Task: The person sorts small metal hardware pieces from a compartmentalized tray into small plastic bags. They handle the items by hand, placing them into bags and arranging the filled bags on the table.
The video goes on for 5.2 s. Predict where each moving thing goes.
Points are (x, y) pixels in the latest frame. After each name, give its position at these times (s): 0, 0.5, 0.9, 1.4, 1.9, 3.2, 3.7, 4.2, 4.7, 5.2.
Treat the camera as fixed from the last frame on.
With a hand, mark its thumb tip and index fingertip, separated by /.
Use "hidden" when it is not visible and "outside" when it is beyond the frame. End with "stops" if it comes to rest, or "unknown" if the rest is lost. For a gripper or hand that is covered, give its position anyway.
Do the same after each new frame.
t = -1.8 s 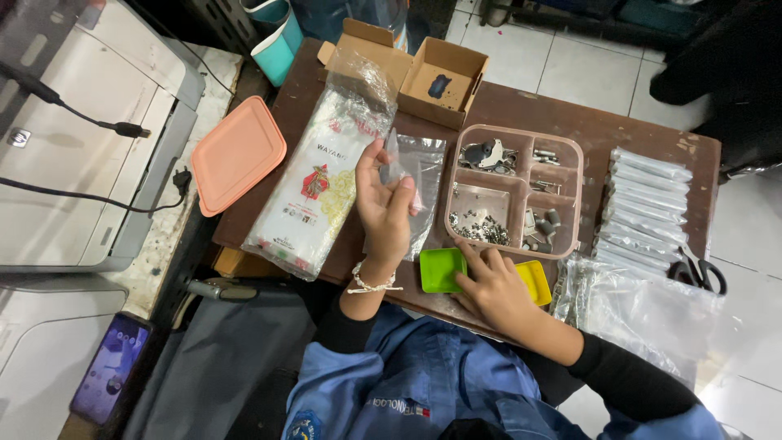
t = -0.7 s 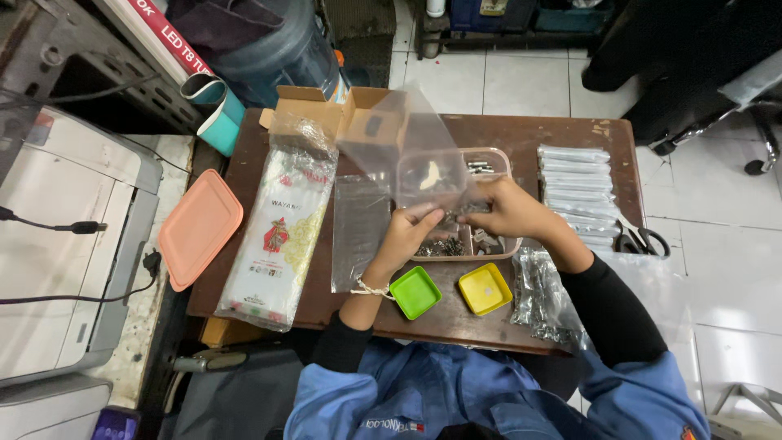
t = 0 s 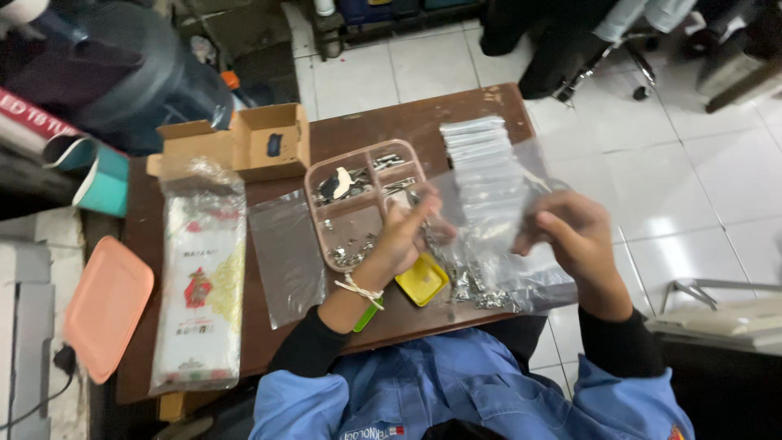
clear plastic bag of small metal parts: (489, 214) (539, 251) (524, 256) (524, 256) (523, 247) (472, 192) (455, 185) (475, 269) (473, 248) (450, 222)
small green square tray: (367, 312) (367, 312) (367, 312) (304, 303) (293, 303) stops
small yellow square tray: (423, 280) (423, 280) (422, 276) (355, 293) (345, 295) stops
left hand: (432, 200)/(434, 193) (492, 257)/(499, 209) (453, 319)/(465, 291) (357, 324)/(385, 314) (445, 302)/(445, 279) (440, 239)/(454, 231) (434, 236)/(441, 227) (424, 278)/(446, 280) (444, 269)/(424, 262) (432, 215)/(426, 210)
right hand: (540, 215)/(535, 213) (574, 264)/(614, 234) (588, 276)/(631, 257) (574, 281)/(605, 263) (586, 237)/(587, 232) (482, 236)/(466, 229) (481, 233)/(470, 223) (528, 290)/(501, 269) (495, 265)/(496, 264) (463, 214)/(464, 212)

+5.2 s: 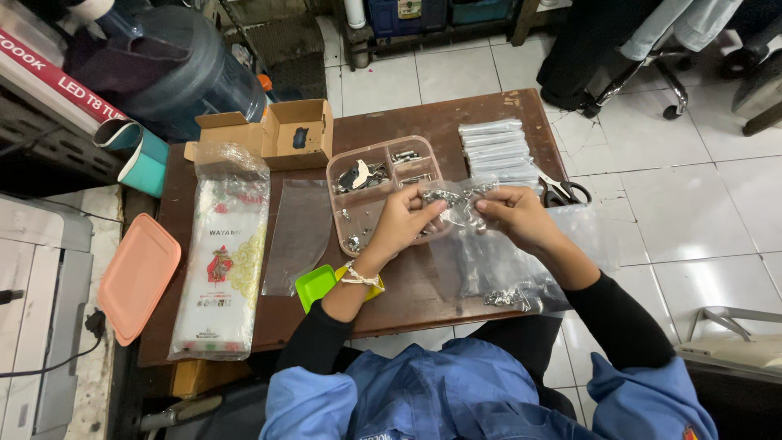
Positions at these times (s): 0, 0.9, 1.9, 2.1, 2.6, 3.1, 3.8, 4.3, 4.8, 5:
clear plastic bag of small metal parts: (464, 214) (446, 178) (452, 202) (444, 191) (443, 185) (451, 179) (440, 168) (439, 185) stops
left hand: (446, 201)/(441, 197) (428, 171)/(428, 170) (404, 167)/(434, 172) (428, 175)/(432, 152) (419, 177)/(416, 168) (425, 186)/(422, 172) (409, 168)/(409, 162) (410, 176)/(412, 165) (399, 170)/(420, 168) (416, 175)/(421, 164)
right hand: (478, 206)/(479, 204) (467, 172)/(473, 176) (482, 172)/(467, 171) (461, 182)/(457, 171) (462, 177)/(461, 163) (472, 174)/(466, 156) (461, 155)/(451, 143) (467, 172)/(461, 160) (472, 171)/(465, 169) (461, 180)/(456, 173)

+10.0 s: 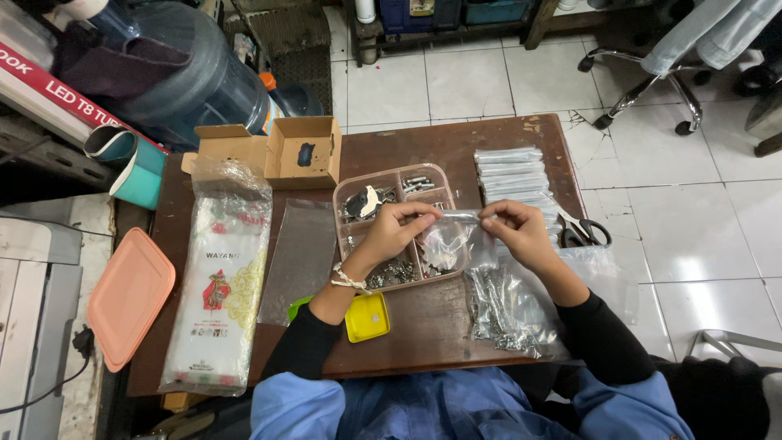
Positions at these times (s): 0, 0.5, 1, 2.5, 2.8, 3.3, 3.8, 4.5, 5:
clear plastic bag of small metal parts: (457, 225) (456, 218) (455, 222) (457, 227) (454, 223) (452, 234) (452, 237) (454, 236) (453, 246)
left hand: (432, 218)/(441, 209) (432, 217)/(437, 202) (441, 227)/(442, 211) (439, 232)/(444, 207) (435, 238)/(443, 218) (435, 239)/(446, 219) (437, 240)/(447, 227) (434, 253)/(439, 237) (451, 261)/(449, 264)
right hand: (477, 225)/(474, 214) (482, 222)/(482, 209) (484, 224)/(484, 219) (484, 228)/(480, 204) (485, 229)/(477, 214) (479, 232)/(472, 219) (477, 233)/(475, 234) (474, 241)/(468, 228) (477, 245)/(473, 248)

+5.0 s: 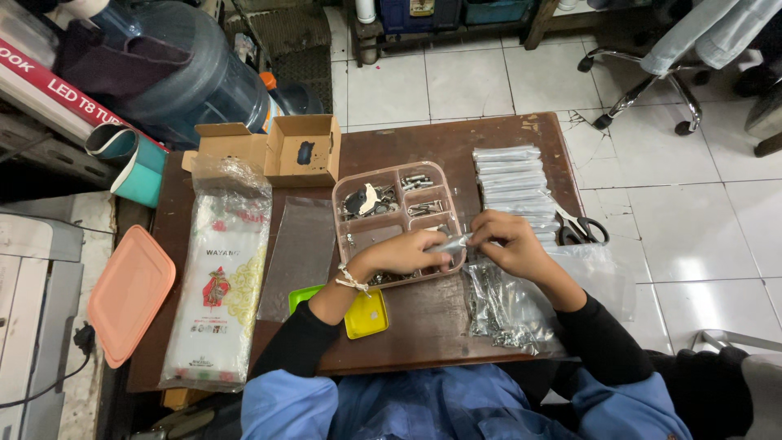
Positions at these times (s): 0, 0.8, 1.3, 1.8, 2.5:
clear plastic bag of small metal parts: (452, 243) (461, 247) (456, 234) (453, 219) (459, 230)
left hand: (449, 259)/(448, 261) (455, 248)/(447, 250) (448, 231)/(458, 225) (438, 221)/(447, 212) (439, 236)/(455, 226)
right hand: (476, 243)/(471, 246) (468, 236)/(462, 243) (470, 225)/(462, 226) (472, 250)/(468, 251) (477, 250)/(478, 251)

